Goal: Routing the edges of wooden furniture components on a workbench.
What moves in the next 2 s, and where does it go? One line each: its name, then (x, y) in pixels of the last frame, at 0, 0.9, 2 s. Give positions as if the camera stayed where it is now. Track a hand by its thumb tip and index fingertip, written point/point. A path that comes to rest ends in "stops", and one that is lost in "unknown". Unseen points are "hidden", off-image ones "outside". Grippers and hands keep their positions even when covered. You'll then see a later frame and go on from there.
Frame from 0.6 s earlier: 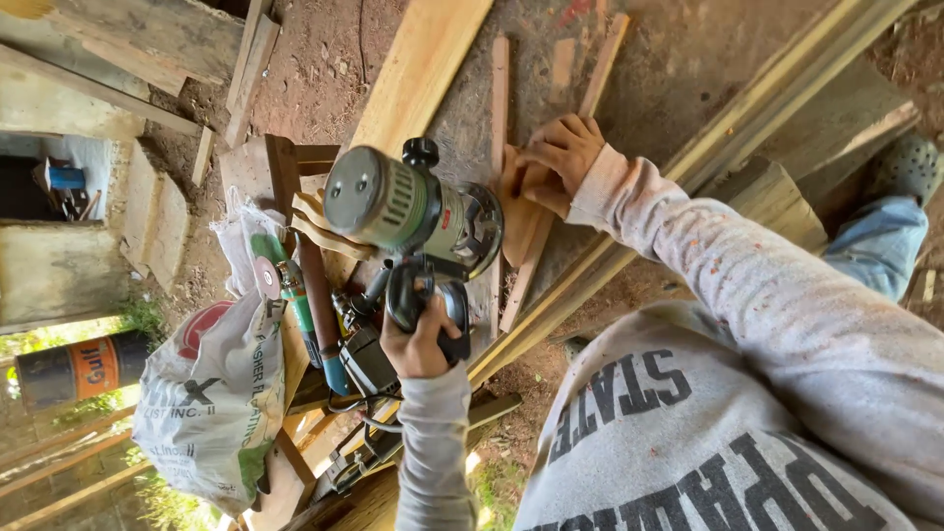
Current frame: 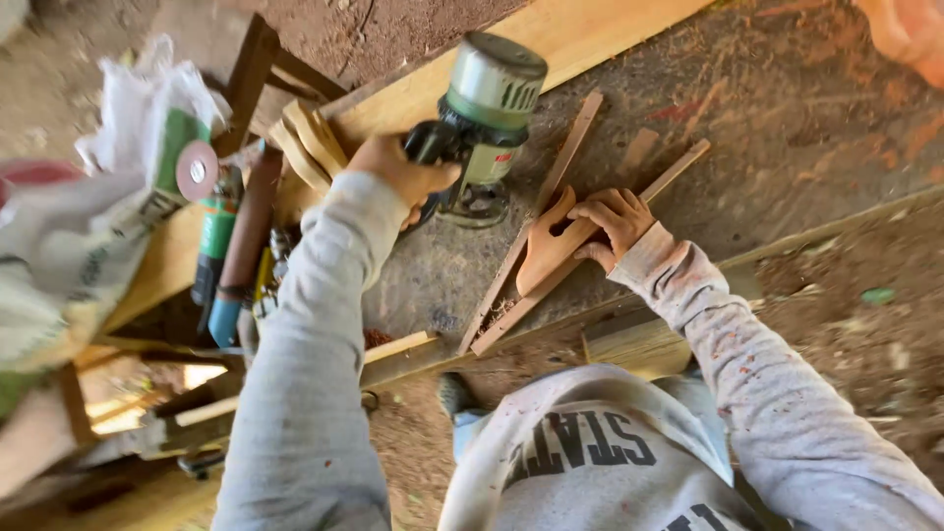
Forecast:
green and silver router: (481, 130) (496, 110) (492, 126)
curved slotted wooden piece: (549, 239) (666, 251) (867, 149)
left hand: (452, 175)/(437, 164) (480, 161)/(447, 133) (463, 157)/(442, 139)
right hand: (573, 256)/(575, 214) (724, 253)/(730, 229) (851, 189)/(927, 158)

